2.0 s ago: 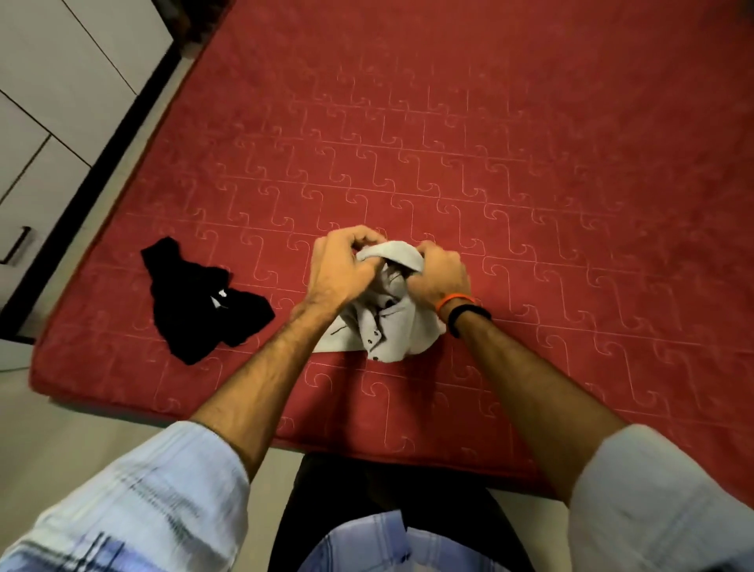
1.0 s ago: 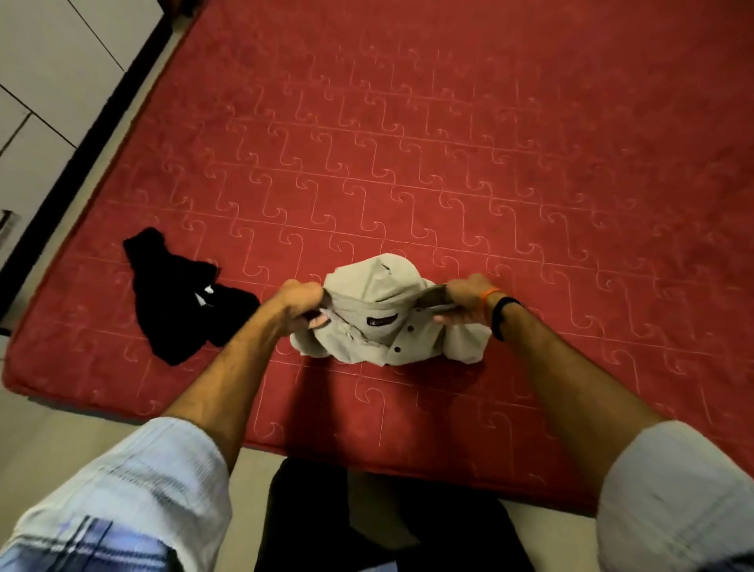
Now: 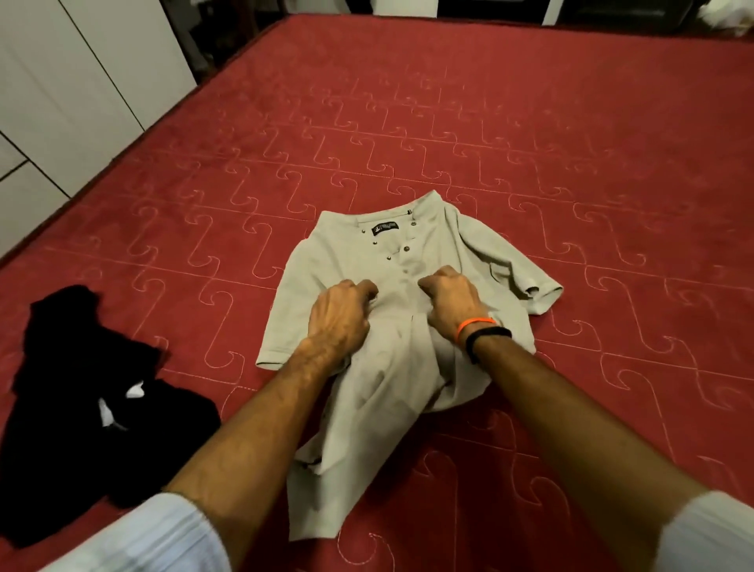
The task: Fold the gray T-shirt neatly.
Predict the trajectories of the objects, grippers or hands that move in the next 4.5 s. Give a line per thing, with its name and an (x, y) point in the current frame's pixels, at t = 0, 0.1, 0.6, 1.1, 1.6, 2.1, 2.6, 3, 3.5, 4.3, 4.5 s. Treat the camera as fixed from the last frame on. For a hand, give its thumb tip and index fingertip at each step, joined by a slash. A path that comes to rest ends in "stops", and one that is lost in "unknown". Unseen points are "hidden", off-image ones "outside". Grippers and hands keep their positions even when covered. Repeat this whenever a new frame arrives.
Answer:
gray buttoned T-shirt: (398, 330) (403, 337) (468, 531) outside outside outside outside outside outside outside outside
left hand: (357, 308)/(374, 288) (358, 329)/(381, 299) outside/(441, 529) outside outside outside outside outside/(451, 556) (429, 550)/(423, 519) outside outside
right hand: (437, 306)/(425, 289) (438, 319)/(426, 297) (545, 558)/(502, 516) outside outside outside outside outside outside/(499, 569) (504, 568)/(500, 557) outside/(499, 564)

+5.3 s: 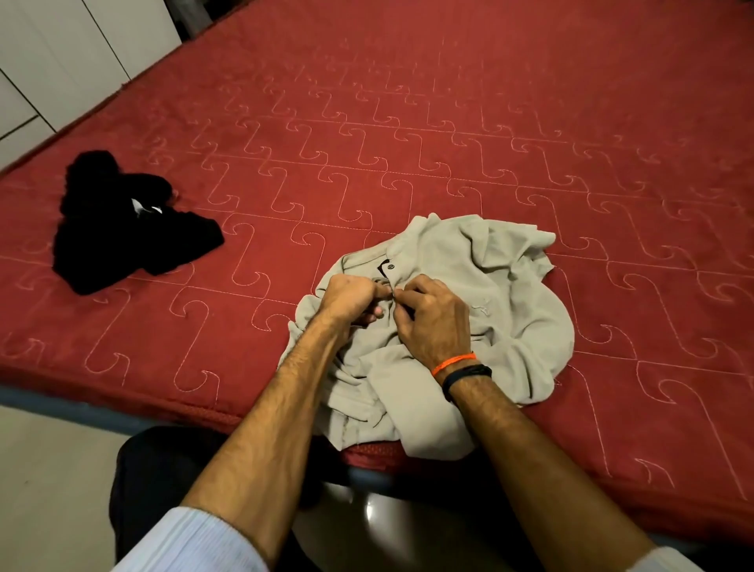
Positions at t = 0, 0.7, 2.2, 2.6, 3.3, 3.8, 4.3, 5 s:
left hand: (387, 294)/(389, 294) (391, 285)/(387, 292) (360, 295)/(368, 294) (362, 297)/(369, 291) (366, 296)/(376, 293) (348, 265)/(320, 264) (332, 252)/(329, 244) (338, 209)/(345, 219)
right hand: (401, 303)/(399, 301) (396, 295)/(396, 291) (377, 292)/(368, 290) (376, 296)/(370, 294) (377, 294)/(371, 291) (392, 256)/(401, 263) (414, 240)/(429, 237) (502, 201)/(476, 199)

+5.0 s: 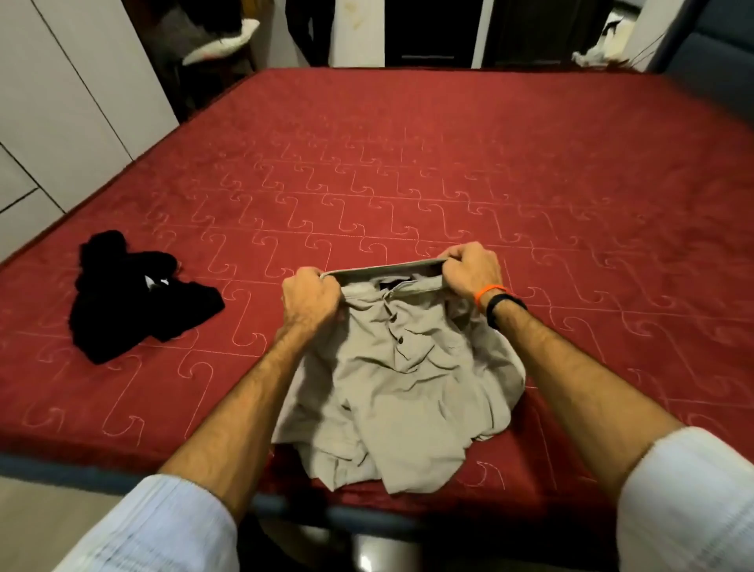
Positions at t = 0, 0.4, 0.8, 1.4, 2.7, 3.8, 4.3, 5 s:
gray buttoned T-shirt: (401, 375) (425, 328) (461, 266) (515, 175) (545, 113) outside outside outside
left hand: (323, 282)/(330, 289) (349, 213)/(348, 182) (383, 81)/(377, 88) outside outside outside outside outside
right hand: (454, 268)/(435, 266) (524, 204)/(494, 188) (598, 89)/(594, 112) outside outside unknown

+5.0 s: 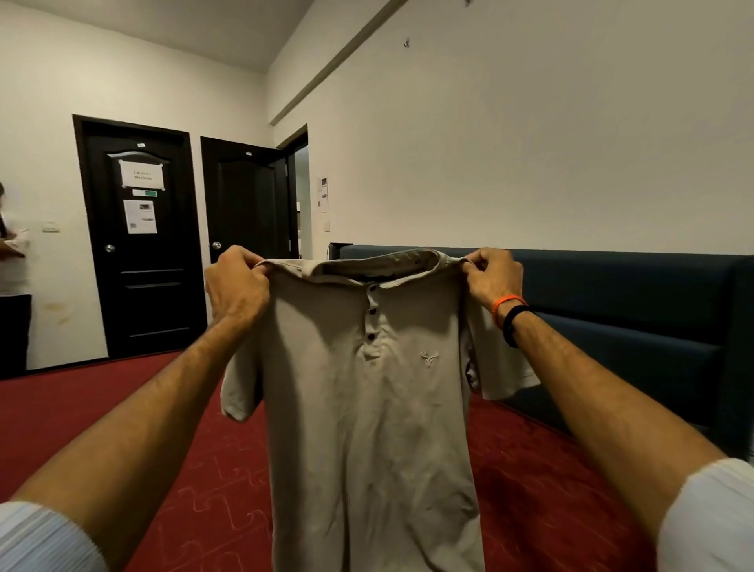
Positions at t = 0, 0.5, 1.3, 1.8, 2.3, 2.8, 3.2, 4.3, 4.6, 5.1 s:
gray buttoned T-shirt: (372, 413) (373, 417) (376, 409) (387, 359) (386, 392) (330, 568) outside outside outside outside
left hand: (262, 259)/(258, 260) (269, 271)/(268, 274) (266, 265)/(260, 264) (301, 231)/(302, 238) (280, 356)/(280, 360) outside outside outside outside outside
right hand: (468, 260)/(465, 264) (468, 265)/(462, 271) (463, 261)/(459, 269) (465, 228)/(463, 231) (455, 358)/(453, 361) outside outside outside outside outside

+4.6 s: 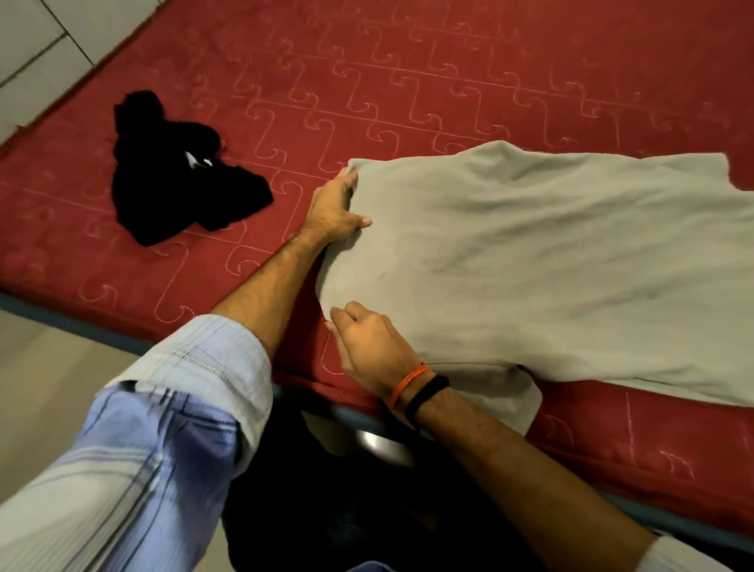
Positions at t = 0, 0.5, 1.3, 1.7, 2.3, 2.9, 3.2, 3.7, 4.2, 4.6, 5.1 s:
gray buttoned T-shirt: (536, 271) (528, 273) (498, 270) (522, 277) (522, 297) (526, 291) (522, 288) (528, 290) (526, 293) (517, 300) (519, 303)
left hand: (373, 221)/(356, 168) (362, 227)/(348, 194) (319, 221)/(317, 221) (369, 279)/(363, 265) (377, 300)/(359, 270) (426, 343)/(423, 328) (482, 402)/(472, 369) (456, 396)/(478, 369) (489, 406)/(498, 383) (571, 409)/(577, 390) (605, 403)/(599, 397)
right hand: (337, 324)/(342, 322) (335, 341)/(335, 332) (277, 349)/(293, 332) (353, 436)/(375, 393) (354, 426)/(348, 411) (473, 409)/(471, 369) (524, 388)/(524, 386) (543, 405)/(531, 387) (573, 414)/(561, 396) (640, 414)/(631, 397) (687, 411)/(708, 404)

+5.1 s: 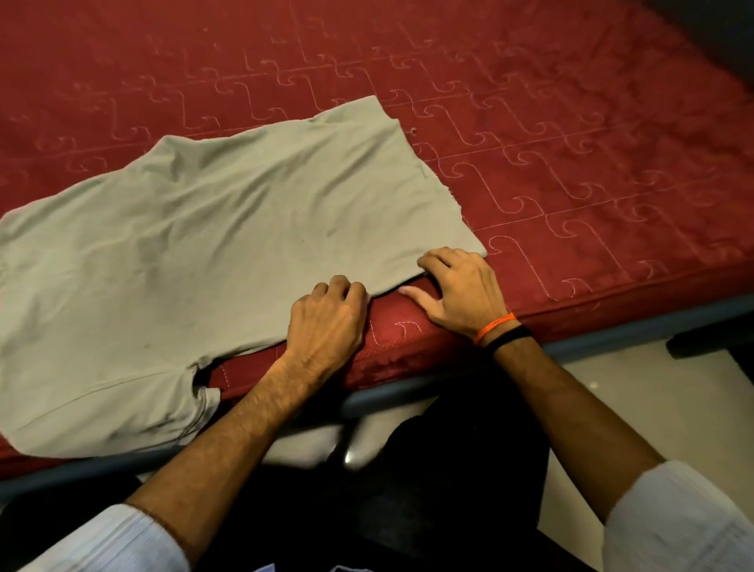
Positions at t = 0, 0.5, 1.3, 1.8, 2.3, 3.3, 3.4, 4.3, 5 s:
gray buttoned T-shirt: (230, 262) (231, 261) (236, 261) (227, 249) (235, 249) (215, 245) (218, 250) (209, 243) (214, 242)
left hand: (352, 309)/(342, 308) (282, 355)/(301, 318) (258, 337)/(263, 322) (258, 263)/(246, 268) (306, 272)/(300, 268) (168, 317)/(170, 304) (132, 345)/(134, 330) outside/(4, 380) (6, 358)/outside
right hand: (406, 284)/(427, 272) (466, 285)/(448, 276) (477, 275)/(471, 269) (439, 213)/(446, 216) (390, 236)/(396, 216) (225, 311)/(243, 289) (201, 316)/(224, 300) (149, 264)/(147, 272) (206, 331)/(174, 313)

